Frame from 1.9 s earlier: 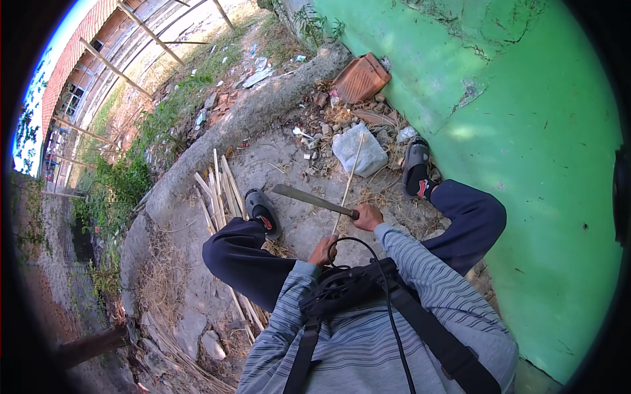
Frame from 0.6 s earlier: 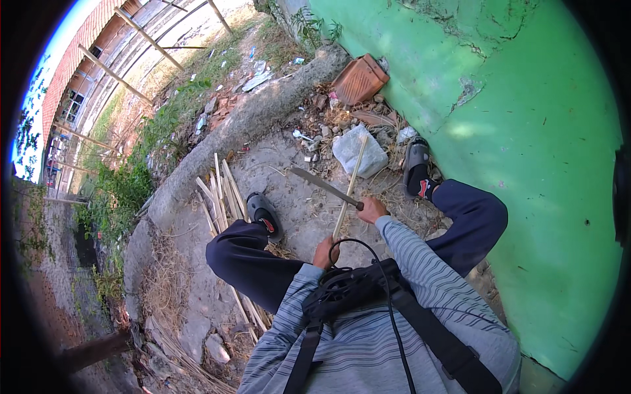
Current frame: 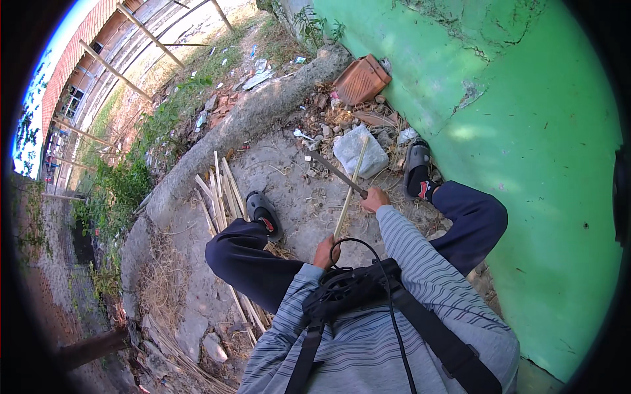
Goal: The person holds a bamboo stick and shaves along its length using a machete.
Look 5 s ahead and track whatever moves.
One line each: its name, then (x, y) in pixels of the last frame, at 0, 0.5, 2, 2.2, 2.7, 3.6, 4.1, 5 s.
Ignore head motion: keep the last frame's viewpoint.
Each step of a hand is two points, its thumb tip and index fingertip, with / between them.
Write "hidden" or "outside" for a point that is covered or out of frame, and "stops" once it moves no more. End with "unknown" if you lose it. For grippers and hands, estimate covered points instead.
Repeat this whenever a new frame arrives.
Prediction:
machete: (338, 174) (327, 198) (328, 201) (331, 185) (342, 171) (343, 174) (348, 177) (326, 200)
left hand: (339, 239)/(336, 239) (338, 240)/(334, 240) (338, 240)/(334, 240) (336, 243)/(333, 241) (336, 242)/(332, 242) (341, 247)/(331, 244) (348, 227)/(340, 234) (340, 236)/(336, 235)
right hand: (362, 201)/(366, 200) (361, 214)/(364, 213) (363, 216)/(365, 214) (362, 209)/(364, 207) (363, 202)/(367, 202) (361, 207)/(366, 207) (366, 212)/(370, 213) (358, 221)/(364, 218)

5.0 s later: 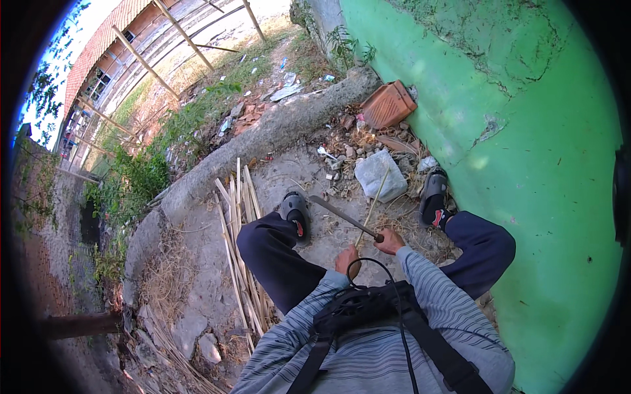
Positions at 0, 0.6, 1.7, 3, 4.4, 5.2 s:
machete: (346, 218) (342, 218) (352, 213) (354, 220) (356, 198) (363, 194)
right hand: (374, 241)/(380, 240) (374, 238)/(380, 236) (384, 234)/(387, 232) (384, 242)/(387, 241) (383, 224)/(388, 223) (387, 223)/(391, 223)

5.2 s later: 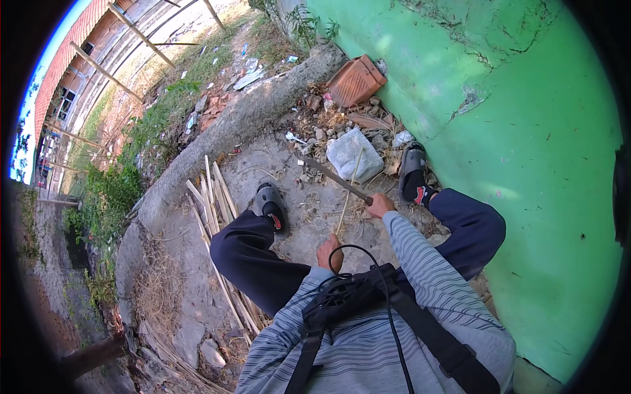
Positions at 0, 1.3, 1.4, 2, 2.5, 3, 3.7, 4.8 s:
machete: (337, 179) (324, 202) (324, 211) (326, 193) (326, 207) (317, 209) (326, 202) (335, 179)
right hand: (366, 206)/(369, 206) (362, 217)/(366, 216) (363, 222)/(367, 220) (360, 214)/(363, 211) (359, 224)/(364, 223) (355, 221)/(360, 221) (359, 220)/(364, 219) (360, 208)/(364, 207)

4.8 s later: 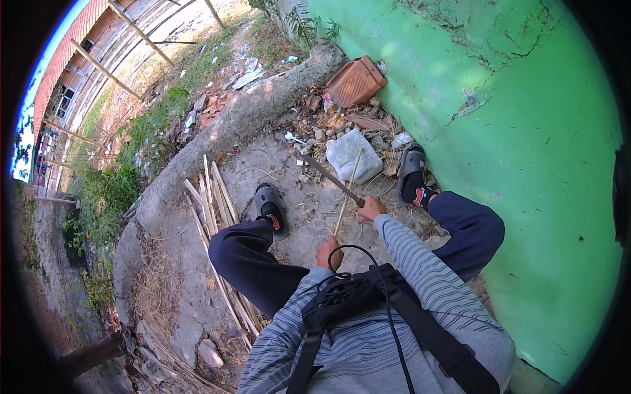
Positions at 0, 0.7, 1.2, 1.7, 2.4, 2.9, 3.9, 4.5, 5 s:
machete: (333, 180) (321, 197) (330, 184) (323, 207) (326, 189) (324, 198) (330, 185) (323, 196) (335, 184)
left hand: (336, 246)/(332, 243) (334, 248)/(332, 245) (336, 246)/(333, 243) (341, 233)/(333, 236) stops
right hand: (358, 209)/(362, 208) (354, 221)/(357, 218) (360, 209)/(363, 207) (353, 230)/(359, 227) (355, 215)/(358, 215) (354, 224)/(357, 223) (355, 212)/(359, 212) (355, 218)/(358, 218) (360, 212)/(363, 211)

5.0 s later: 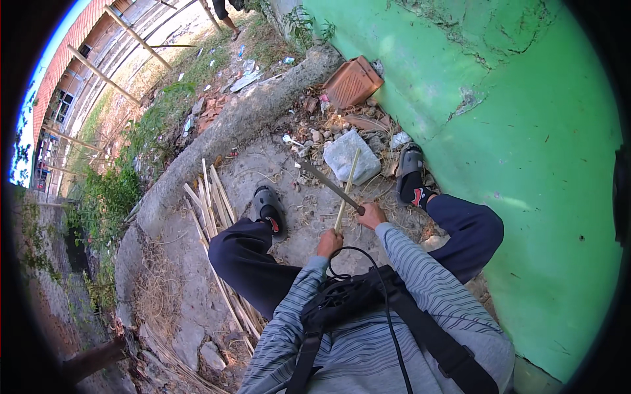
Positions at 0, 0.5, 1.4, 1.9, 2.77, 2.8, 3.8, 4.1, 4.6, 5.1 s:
machete: (332, 186) (335, 192) (346, 188) (350, 192) (362, 175) (360, 176) (360, 166) (357, 165) (363, 162) (352, 170)
thin bamboo stick: (346, 193) (351, 201) (367, 190) (374, 188) (376, 187) (374, 187) (377, 193) (375, 193) (373, 198) (370, 196)
left hand: (341, 232)/(337, 236) (342, 241)/(336, 241) (351, 229)/(346, 231) (359, 223)/(355, 227) (366, 221)/(361, 224) (366, 221)/(361, 224) (363, 234)/(359, 235) (363, 239)/(358, 238) (360, 242)/(357, 242) (356, 244)/(353, 241)
right hand: (358, 214)/(361, 213) (364, 219)/(365, 216) (365, 226)/(368, 224) (371, 225)/(374, 222) (378, 207)/(382, 207) (378, 207)/(382, 207) (380, 197)/(383, 195) (381, 196)/(384, 196) (381, 195)/(385, 195) (377, 198)/(380, 197)

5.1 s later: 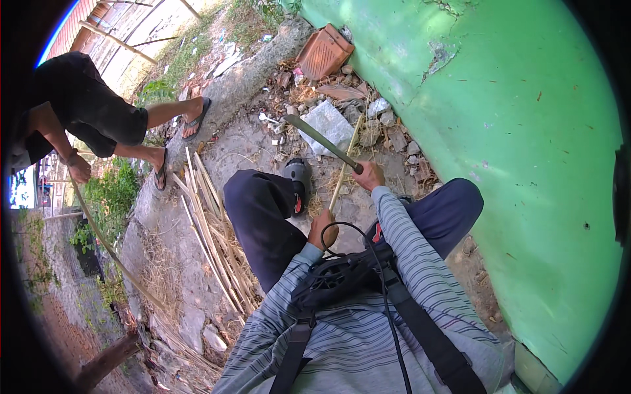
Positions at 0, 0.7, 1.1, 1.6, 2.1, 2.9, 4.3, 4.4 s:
machete: (324, 142) (326, 143) (330, 144) (330, 141) (340, 134) (347, 122) (282, 153) (280, 156)
thin bamboo stick: (344, 167) (343, 173) (344, 173) (342, 174) (344, 175) (312, 208) (228, 222) (230, 222)
left hand: (332, 219)/(329, 217) (331, 221)/(328, 219) (331, 221)/(327, 220) (330, 223)/(327, 222) (326, 230)/(324, 227) (281, 263)/(277, 265) (270, 187)/(268, 189) (270, 188)/(268, 191)
right hand: (353, 169)/(357, 168) (351, 173)/(357, 173) (353, 176)/(358, 176) (354, 173)/(360, 173) (360, 170)/(365, 170) (361, 159)/(367, 161) (310, 186)/(316, 194) (309, 188)/(315, 193)

